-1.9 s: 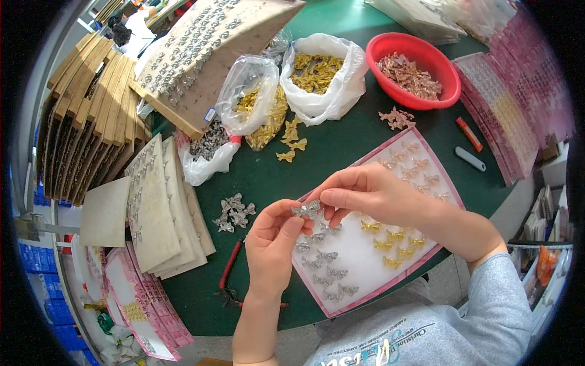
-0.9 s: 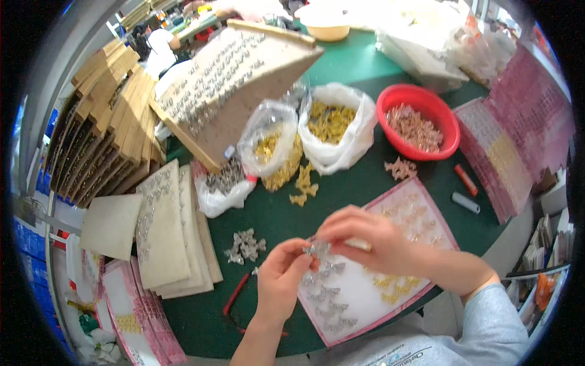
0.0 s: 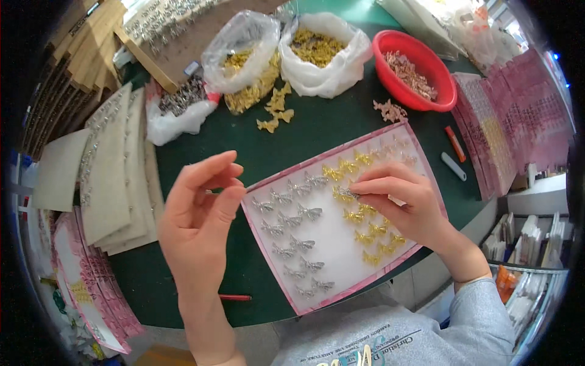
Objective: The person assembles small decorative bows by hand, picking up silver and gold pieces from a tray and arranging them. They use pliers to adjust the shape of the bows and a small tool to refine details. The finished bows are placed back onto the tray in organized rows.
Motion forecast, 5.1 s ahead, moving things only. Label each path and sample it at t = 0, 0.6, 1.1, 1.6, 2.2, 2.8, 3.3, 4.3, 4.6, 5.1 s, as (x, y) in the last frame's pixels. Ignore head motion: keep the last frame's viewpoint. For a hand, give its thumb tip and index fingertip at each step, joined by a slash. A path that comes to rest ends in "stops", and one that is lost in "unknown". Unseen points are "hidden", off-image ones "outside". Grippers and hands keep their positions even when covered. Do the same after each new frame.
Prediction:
silver bow: (348, 192) (320, 202) (324, 203) (324, 203) (324, 203) (324, 203) (324, 203) (324, 203) (324, 203) hidden
left hand: (240, 188)/(229, 160) (208, 188)/(197, 163) (168, 186)/(163, 164) (56, 266)/(78, 259) (68, 262)/(66, 256) (64, 263)/(63, 252) (67, 249)/(64, 240) (162, 185)/(172, 169) (269, 185)/(281, 165) (283, 199)/(288, 180)
right hand: (367, 205)/(361, 190) (352, 217)/(333, 203) (346, 239)/(339, 213) (189, 103)/(181, 77) (115, 136)/(112, 125) (114, 114)/(113, 107) (102, 137)/(101, 126) (152, 220)/(142, 203) (315, 182)/(309, 172) (326, 181)/(319, 181)

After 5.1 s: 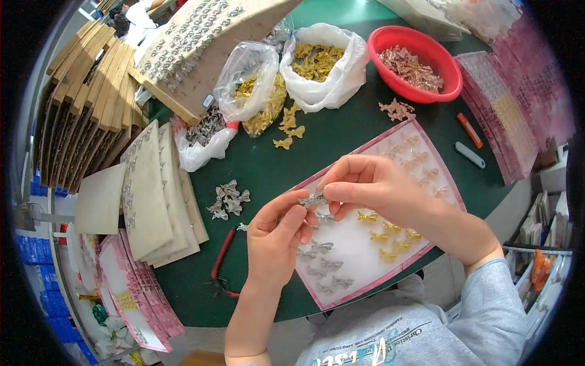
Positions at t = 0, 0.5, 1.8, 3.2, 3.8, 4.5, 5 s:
silver bow: (313, 199) (311, 200) (305, 197) (306, 197) (306, 196) (343, 231) (335, 233)
silver bow: hidden hidden hidden hidden hidden (251, 200) (265, 205)
left hand: (299, 208)/(302, 191) (298, 211)/(299, 191) (292, 205)/(296, 189) (293, 205)/(296, 189) (294, 205)/(297, 188) (257, 206)/(258, 174) (243, 191)/(267, 170)

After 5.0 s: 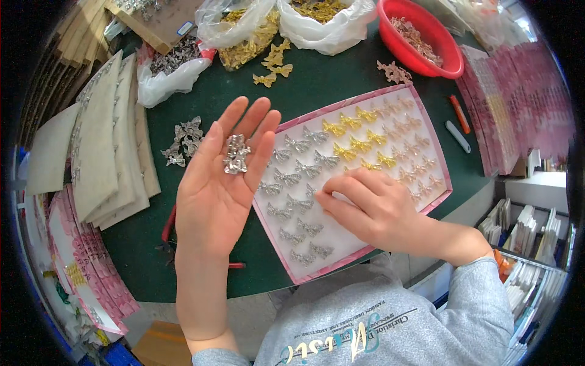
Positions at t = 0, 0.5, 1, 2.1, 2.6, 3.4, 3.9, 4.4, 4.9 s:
silver bow: (238, 146) (268, 155) (297, 145) (302, 139) (302, 143) (301, 140) (301, 139) (295, 142) (299, 144)
silver bow: (235, 164) (273, 177) hidden hidden hidden hidden hidden hidden hidden
left hand: (212, 124)/(246, 103) (224, 128)/(291, 124) (286, 159)/(291, 143) (283, 158)/(288, 137) (279, 157)/(285, 140) (276, 155)/(283, 137) stops
right hand: (345, 211)/(334, 196) (296, 169)/(286, 155) (319, 154)/(314, 138) (323, 142)/(315, 131) (322, 139)/(310, 135) (324, 127)/(306, 130) (325, 127)/(307, 129) (328, 149)/(315, 120) (322, 154)/(317, 138)

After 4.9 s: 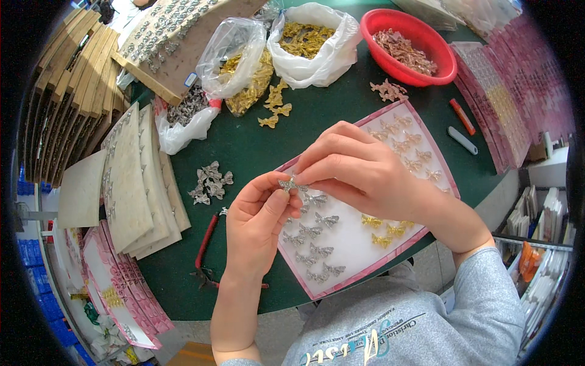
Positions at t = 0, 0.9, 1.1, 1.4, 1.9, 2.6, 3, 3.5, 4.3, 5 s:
silver bow: (292, 186) (337, 210) stops
silver bow: hidden (246, 176) (264, 187) (295, 200) (290, 189) (304, 186) (303, 187) (303, 187) (300, 185) (297, 184)
left hand: (281, 191)/(287, 174) (234, 179)/(255, 162) (275, 190)/(281, 167) (305, 211)/(309, 184) (291, 194)/(290, 169) (291, 198)/(293, 176) (291, 198)/(293, 178) (292, 198)/(293, 178) (289, 193)/(291, 178) (287, 194)/(289, 177)
right hand: (318, 188)/(310, 177) (367, 223)/(353, 209) (364, 225)/(353, 213) (324, 203)/(310, 187) (318, 193)/(317, 186) (322, 181)/(319, 182) (322, 181)/(319, 182) (322, 182)/(319, 181) (323, 170)/(309, 177) (323, 170)/(308, 175)

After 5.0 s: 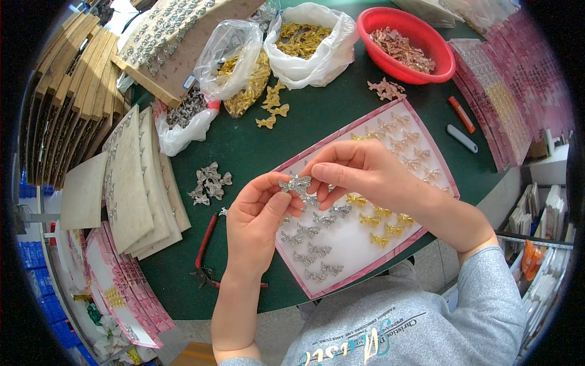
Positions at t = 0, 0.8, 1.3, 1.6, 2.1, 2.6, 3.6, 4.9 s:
silver bow: (295, 184) (294, 182) (302, 187) (339, 235) (334, 235) stops
silver bow: hidden hidden hidden hidden hidden hidden (113, 214) (226, 210)
right hand: (319, 170)/(305, 175) (319, 177)/(306, 166) (331, 201)/(322, 192) (363, 241)/(353, 235) (366, 245)/(350, 234) (211, 230)/(188, 212) (120, 205)/(115, 203) (225, 222)/(206, 220)

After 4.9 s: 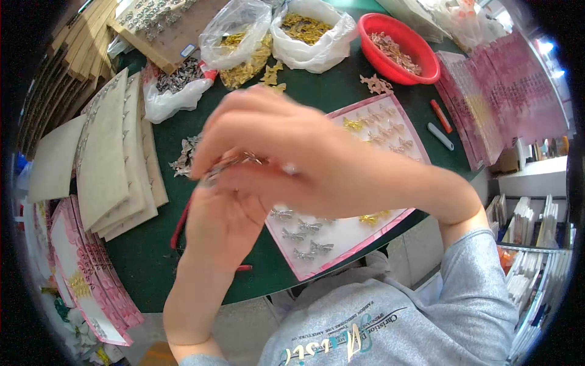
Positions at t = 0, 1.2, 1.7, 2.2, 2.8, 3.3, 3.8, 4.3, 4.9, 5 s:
silver bow: (229, 165) (317, 140) (319, 141) (275, 130) hidden hidden hidden hidden hidden hidden
silver bow: hidden (281, 155) (283, 156) (148, 147) (249, 125) (289, 152) (284, 153) (282, 143) (290, 140) (291, 140)
left hand: (221, 155)/(238, 137) (306, 155)/(304, 135) (306, 155)/(307, 137) (131, 135)/(136, 112) (238, 129)/(250, 121) (271, 145)/(279, 139) (275, 142)/(286, 122) (278, 148)/(285, 130) (268, 143)/(280, 132) (268, 145)/(279, 131)
right hand: (234, 172)/(214, 165) (337, 139)/(332, 135) (340, 138)/(330, 139) (298, 129)/(295, 123) (270, 110)/(262, 93) (305, 148)/(304, 131) (309, 147)/(307, 132) (310, 145)/(312, 135) (312, 133)/(306, 134) (312, 130)/(308, 135)

